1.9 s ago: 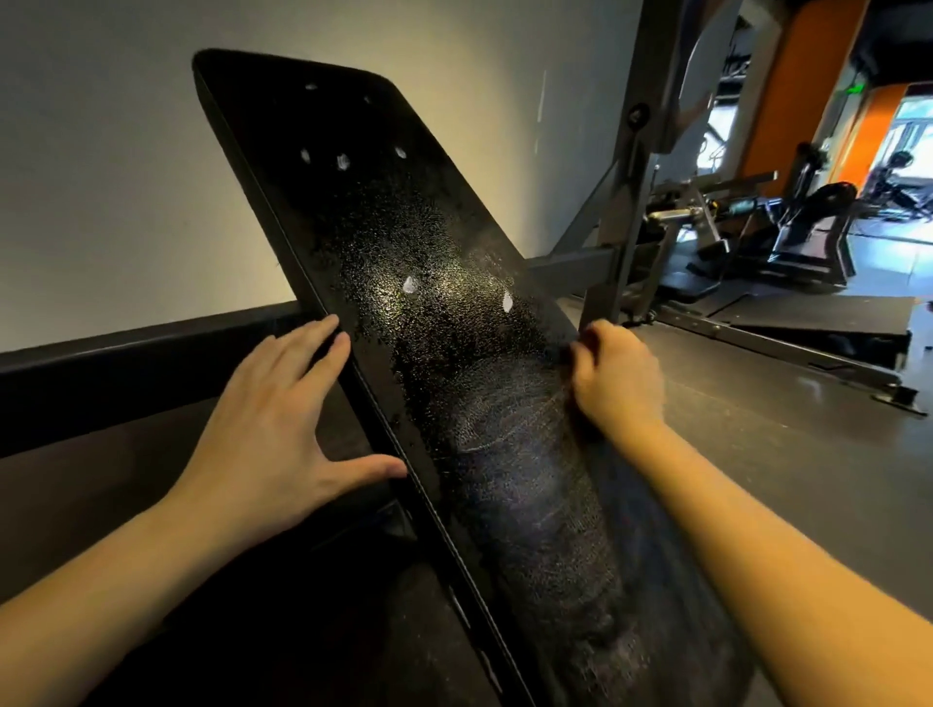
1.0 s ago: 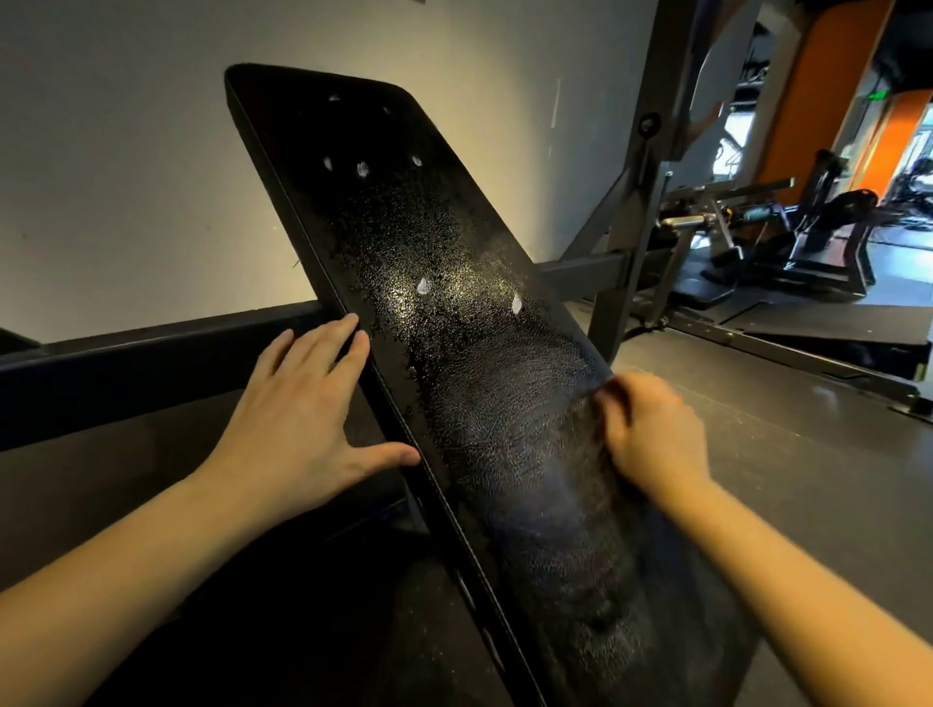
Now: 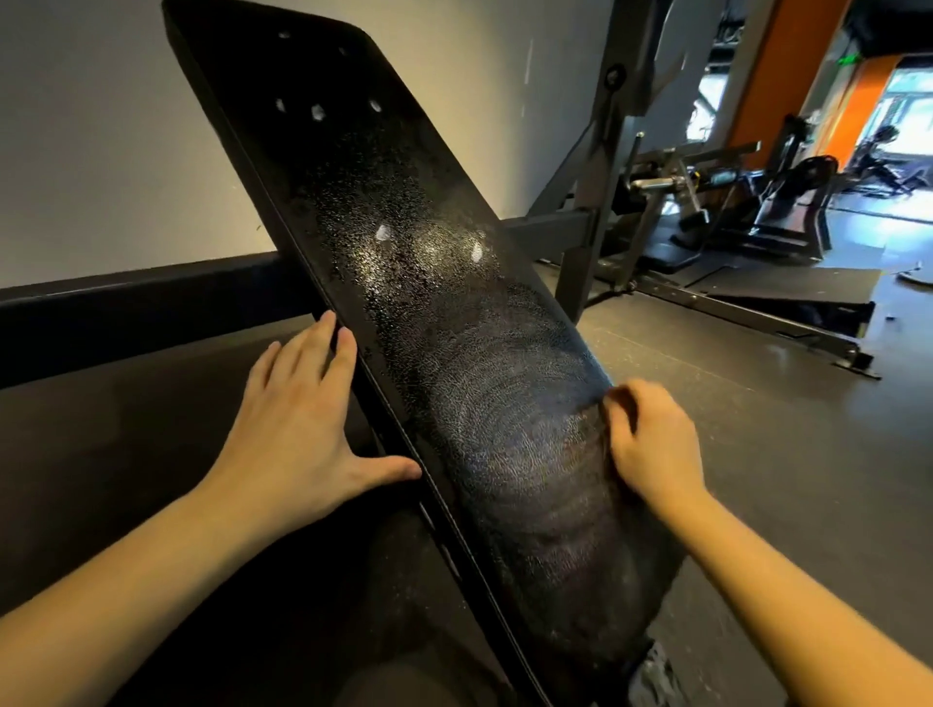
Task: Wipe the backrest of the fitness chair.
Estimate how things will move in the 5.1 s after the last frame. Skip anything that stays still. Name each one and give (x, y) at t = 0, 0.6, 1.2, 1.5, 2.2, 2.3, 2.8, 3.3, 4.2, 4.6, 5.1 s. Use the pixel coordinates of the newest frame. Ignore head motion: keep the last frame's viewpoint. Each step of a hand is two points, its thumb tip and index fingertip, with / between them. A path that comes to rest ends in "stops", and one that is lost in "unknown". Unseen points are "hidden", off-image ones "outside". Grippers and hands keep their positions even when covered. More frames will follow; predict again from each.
small dark red cloth: (617, 402) (588, 436) (548, 556) (600, 421) (496, 353) (531, 287) (491, 228) (480, 217) (470, 198) (490, 210) (465, 206)
left hand: (428, 467)/(351, 324) (493, 537)/(391, 390) (488, 536)/(388, 396) (491, 536)/(388, 395) (393, 439)/(347, 356) (387, 417)/(341, 325) (341, 316)/(288, 202) (334, 295)/(288, 191) (333, 297)/(289, 189) (333, 302)/(287, 186) (333, 297)/(284, 181)
right hand: (609, 393)/(609, 394) (584, 431)/(583, 428) (548, 563)/(543, 544) (596, 418)/(599, 423) (492, 354)/(486, 337) (523, 283)/(525, 275) (484, 220)/(492, 227) (474, 214)/(482, 221) (466, 194)/(472, 201) (480, 207)/(490, 216) (455, 206)/(462, 211)

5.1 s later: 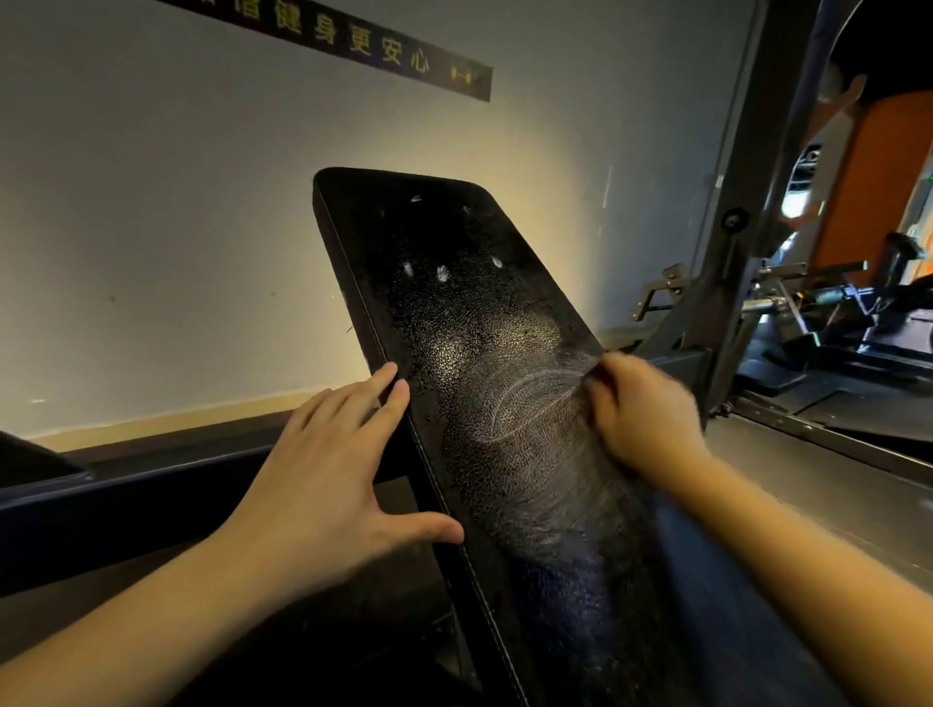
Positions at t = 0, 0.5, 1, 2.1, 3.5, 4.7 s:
small dark red cloth: (598, 376) (611, 431) (678, 528) (688, 444) (564, 425) (652, 442)
left hand: (465, 535)/(411, 361) (468, 537)/(412, 366) (511, 654)/(432, 420) (500, 635)/(435, 424) (458, 505)/(405, 339) (501, 652)/(429, 429)
right hand: (587, 376)/(593, 380) (604, 427)/(606, 427) (671, 520)/(670, 517) (676, 440)/(680, 447) (560, 430)/(564, 424) (637, 446)/(654, 447)

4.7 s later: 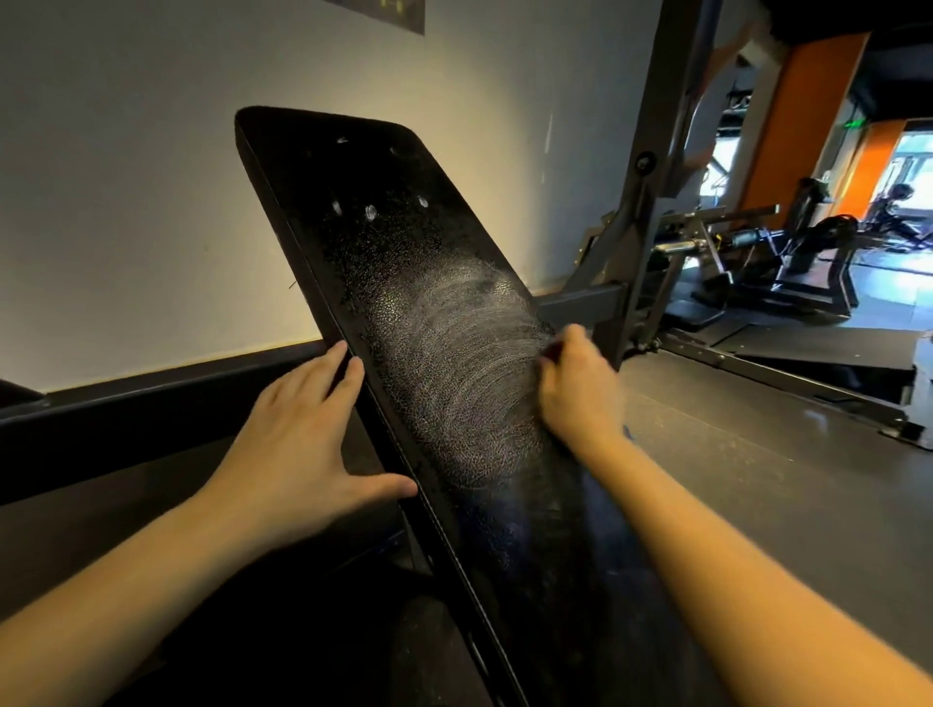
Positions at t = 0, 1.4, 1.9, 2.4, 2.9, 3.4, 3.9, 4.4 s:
small dark red cloth: (553, 350) (609, 428) (627, 462) (582, 500) (532, 477) (442, 472) (404, 440) (397, 417)
left hand: (418, 486)/(362, 344) (457, 527)/(379, 380) (457, 525)/(377, 381) (457, 527)/(376, 387) (453, 524)/(380, 382) (455, 529)/(379, 382) (441, 516)/(374, 374) (433, 492)/(364, 346)
right hand: (541, 354)/(554, 354) (593, 422)/(596, 419) (621, 442)/(649, 427) (597, 534)/(590, 492) (551, 510)/(545, 468) (481, 496)/(465, 459) (437, 467)/(418, 431) (434, 439)/(411, 409)

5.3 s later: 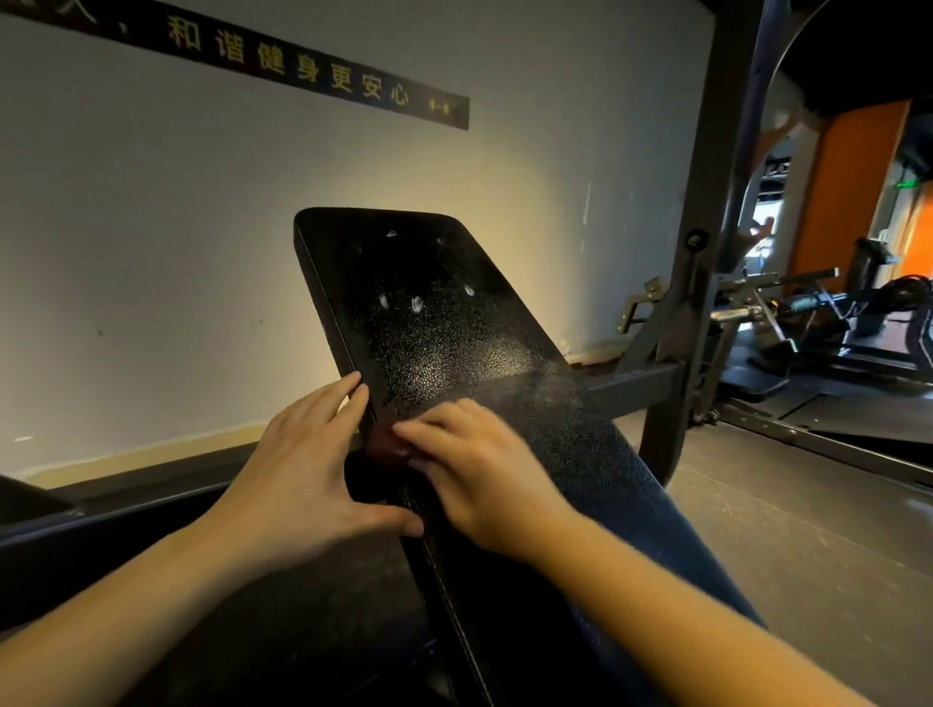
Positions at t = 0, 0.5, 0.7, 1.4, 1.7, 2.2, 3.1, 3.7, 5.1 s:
small dark red cloth: (388, 443) (431, 375) (526, 322) (488, 314) (422, 274) (426, 274) (435, 250) (439, 236) (388, 222)
left hand: (425, 526)/(371, 365) (390, 449)/(372, 356) (401, 398)/(357, 299) (396, 398)/(359, 297) (399, 398)/(359, 299) (392, 392)/(355, 298) (354, 294)/(316, 248) (315, 241)/(318, 200) (319, 243)/(327, 221)
right hand: (423, 459)/(402, 431) (443, 386)/(436, 361) (512, 327)/(541, 304) (478, 311)/(492, 306) (412, 271)/(424, 275) (423, 264)/(431, 276) (485, 275)/(494, 267) (430, 234)/(447, 230) (388, 219)/(394, 221)

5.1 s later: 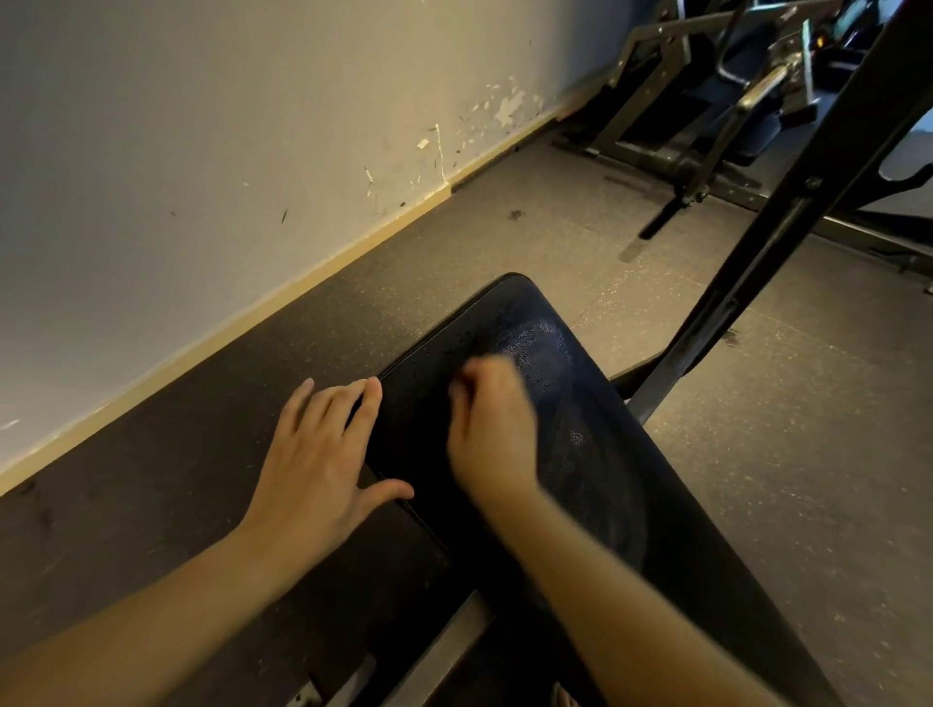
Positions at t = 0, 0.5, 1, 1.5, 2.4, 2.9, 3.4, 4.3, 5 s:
small dark red cloth: (464, 383) (450, 451) (486, 363) (660, 463) (597, 450) (511, 470) (484, 527) (614, 427) (517, 303)
left hand: (411, 488)/(371, 388) (413, 491)/(372, 390) (416, 489)/(374, 391) (439, 503)/(379, 375) (448, 520)/(373, 386) stops
right hand: (464, 382)/(468, 372) (446, 465)/(451, 453) (484, 366)/(492, 357) (650, 459)/(655, 455) (587, 453)/(596, 450) (507, 476)/(514, 468) (484, 538)/(492, 526) (607, 430)/(615, 426) (513, 311)/(522, 304)

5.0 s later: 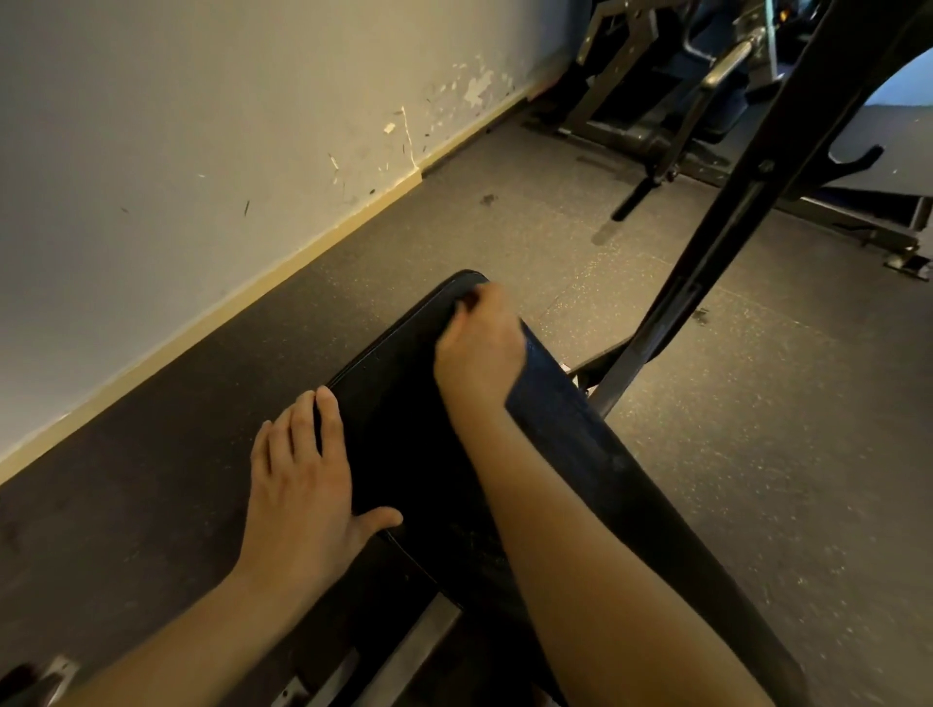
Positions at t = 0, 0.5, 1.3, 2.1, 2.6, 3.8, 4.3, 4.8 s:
small dark red cloth: (469, 302) (447, 301) (385, 373) (473, 316) (432, 321) (386, 542) (453, 555) (500, 494)
left hand: (400, 523)/(321, 401) (401, 519)/(321, 397) (294, 482)/(288, 416) (325, 459)/(286, 411) (328, 465)/(290, 414) (354, 478)/(288, 417) (416, 536)/(357, 439) (418, 530)/(358, 441)
right hand: (466, 310)/(475, 303) (440, 306)/(446, 296) (391, 380)/(387, 366) (468, 315)/(484, 290) (438, 337)/(444, 308) (396, 579)/(374, 539) (467, 580)/(457, 541) (512, 510)/(510, 481)

